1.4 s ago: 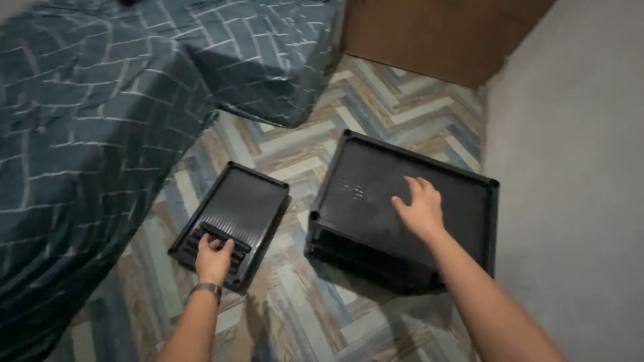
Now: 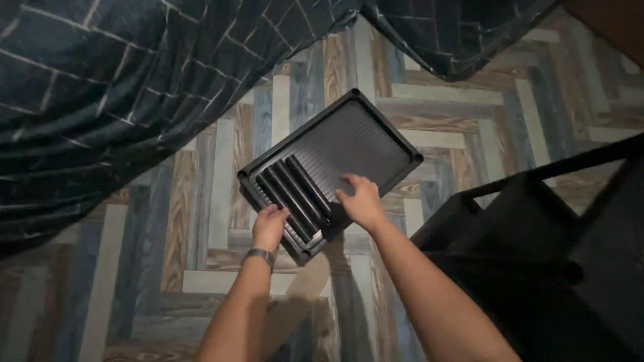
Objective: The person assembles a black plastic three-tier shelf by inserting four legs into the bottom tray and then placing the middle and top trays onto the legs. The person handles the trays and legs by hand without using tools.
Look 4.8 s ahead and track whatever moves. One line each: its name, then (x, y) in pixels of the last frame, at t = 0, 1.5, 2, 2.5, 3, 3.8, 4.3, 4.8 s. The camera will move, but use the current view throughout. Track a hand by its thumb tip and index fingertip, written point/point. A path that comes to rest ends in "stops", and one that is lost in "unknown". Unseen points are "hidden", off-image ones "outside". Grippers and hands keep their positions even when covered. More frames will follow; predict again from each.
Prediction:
black plastic tube leg: (309, 185) (323, 193) (334, 185) (382, 155) (524, 145) outside outside outside
black plastic tube leg: (300, 192) (313, 199) (322, 187) (362, 152) (495, 143) outside outside (631, 225)
black plastic tube leg: (293, 200) (301, 203) (311, 192) (351, 157) (502, 155) outside outside outside
black plastic tube leg: (284, 208) (291, 210) (296, 201) (326, 166) (482, 149) outside outside outside
left hand: (285, 211)/(276, 207) (309, 202)/(302, 200) (316, 198)/(311, 193) (380, 184)/(373, 161) outside/(622, 180) unknown
right hand: (338, 193)/(343, 178) (310, 208)/(318, 202) (323, 203)/(323, 197) (380, 196)/(374, 176) outside/(640, 186) unknown

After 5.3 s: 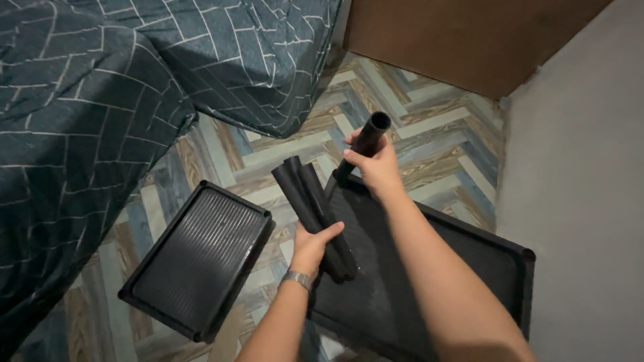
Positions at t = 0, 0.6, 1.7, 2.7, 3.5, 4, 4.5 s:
black plastic tube leg: (361, 148) (360, 146) (348, 130) (351, 133) (349, 140) (351, 146) (341, 175)
black plastic tube leg: (330, 220) (333, 227) (329, 220) (329, 219) (329, 223) (328, 225) (331, 234)
left hand: (341, 225)/(325, 212) (341, 229)/(325, 216) (340, 226)/(326, 210) (337, 226)/(328, 214) (336, 228)/(325, 213) (336, 229)/(325, 215) (345, 241)/(330, 216)
right hand: (347, 154)/(358, 136) (351, 161)/(354, 138) (344, 129)/(352, 129) (348, 95)/(353, 118) (344, 93)/(351, 120) (349, 107)/(348, 111) (352, 192)/(351, 184)

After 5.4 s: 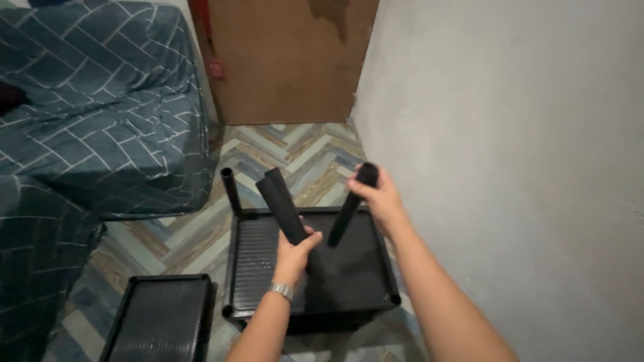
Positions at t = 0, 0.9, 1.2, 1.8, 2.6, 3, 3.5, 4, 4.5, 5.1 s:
black plastic tube leg: (351, 204) (415, 175) (408, 175) (405, 178) (398, 174) (396, 170) (393, 169) (392, 171) (389, 170) (450, 213)
black plastic tube leg: (296, 217) (339, 237) (340, 236) (337, 243) (342, 244) (339, 240) (339, 239) (339, 241) (339, 238) (346, 239)
black plastic tube leg: (287, 223) (332, 247) (333, 246) (330, 252) (335, 252) (332, 249) (332, 247) (332, 251) (331, 247) (336, 247)
left hand: (319, 236)/(301, 220) (352, 240)/(341, 232) (352, 238)/(343, 233) (346, 241)/(340, 239) (350, 243)/(344, 240) (347, 239)/(341, 236) (348, 239)/(343, 236) (348, 241)/(342, 238) (350, 239)/(343, 235) (355, 243)/(351, 234)
right hand: (353, 184)/(359, 169) (405, 164)/(411, 161) (391, 165)/(398, 164) (388, 170)/(392, 169) (385, 171)/(390, 173) (378, 159)/(385, 161) (381, 158)/(387, 164) (377, 158)/(383, 162) (382, 157)/(389, 165) (385, 192)/(393, 188)

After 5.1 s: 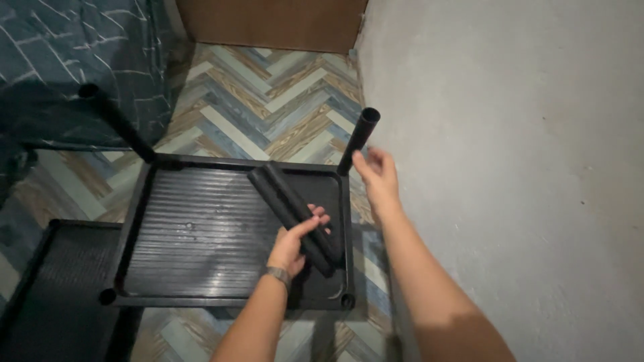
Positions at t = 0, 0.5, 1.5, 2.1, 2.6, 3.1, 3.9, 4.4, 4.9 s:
black plastic tube leg: (304, 213) (348, 248) (427, 318) (411, 306) (412, 304) (427, 316) (422, 325) (419, 331) (419, 303)
black plastic tube leg: (291, 222) (326, 256) (295, 292) (286, 278) (286, 279) (303, 285) (296, 296) stops
left hand: (314, 220)/(311, 206) (357, 281)/(355, 260) (309, 279)/(321, 269) (296, 263)/(317, 261) (299, 264)/(320, 261) (317, 270)/(321, 287) (315, 282)/(316, 297) stops
right hand: (358, 157)/(369, 150) (327, 205)/(328, 201) (454, 320)/(444, 311) (410, 295)/(420, 312) (409, 316)/(422, 316) (442, 294)/(447, 315) (443, 303)/(440, 325) (453, 322)/(455, 348) (510, 309)/(472, 299)

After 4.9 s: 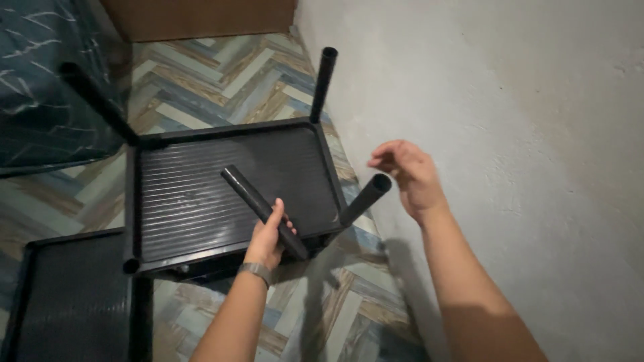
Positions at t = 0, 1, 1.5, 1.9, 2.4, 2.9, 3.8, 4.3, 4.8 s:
black plastic tube leg: (265, 212) (181, 208) (151, 210) (150, 219) (144, 228) (148, 235) (137, 238) (145, 236) (131, 232)
left hand: (279, 200)/(283, 209) (211, 231)/(204, 231) (172, 228)/(156, 218) (165, 226)/(155, 223) (160, 234)/(143, 221) (151, 227)/(144, 223) (150, 225)/(124, 214) (153, 224)/(142, 222) (135, 222)/(111, 213)
right hand: (400, 145)/(381, 152) (141, 179)/(142, 157) (76, 199)/(85, 197) (66, 218)/(80, 215) (54, 234)/(73, 230) (43, 240)/(74, 238) (49, 255)/(67, 246) (36, 227)/(62, 234) (31, 230)/(35, 220)

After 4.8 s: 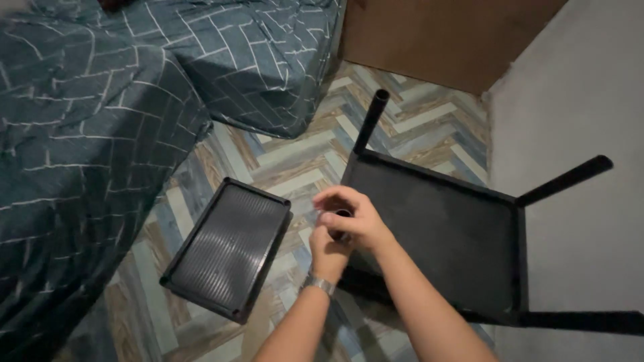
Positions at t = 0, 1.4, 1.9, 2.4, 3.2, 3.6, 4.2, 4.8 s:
black plastic tube leg: (337, 230) (317, 274) stops
black ribbed plastic tray: (226, 248) (226, 248) (226, 248) (226, 248) (226, 248) (226, 248) (220, 272) (219, 272)
left hand: (349, 228)/(335, 209) (279, 276)/(256, 253) (190, 287)/(169, 267) (140, 286)/(129, 272) (181, 311)/(172, 306) (191, 325)/(183, 322) (190, 326)/(182, 329) (188, 324)/(182, 323)
right hand: (322, 215)/(326, 207) (343, 220)/(345, 203) (241, 264)/(249, 247) (182, 262)/(190, 243) (222, 276)/(226, 262) (232, 290)/(235, 276) (244, 290)/(258, 273) (237, 293)/(250, 283)

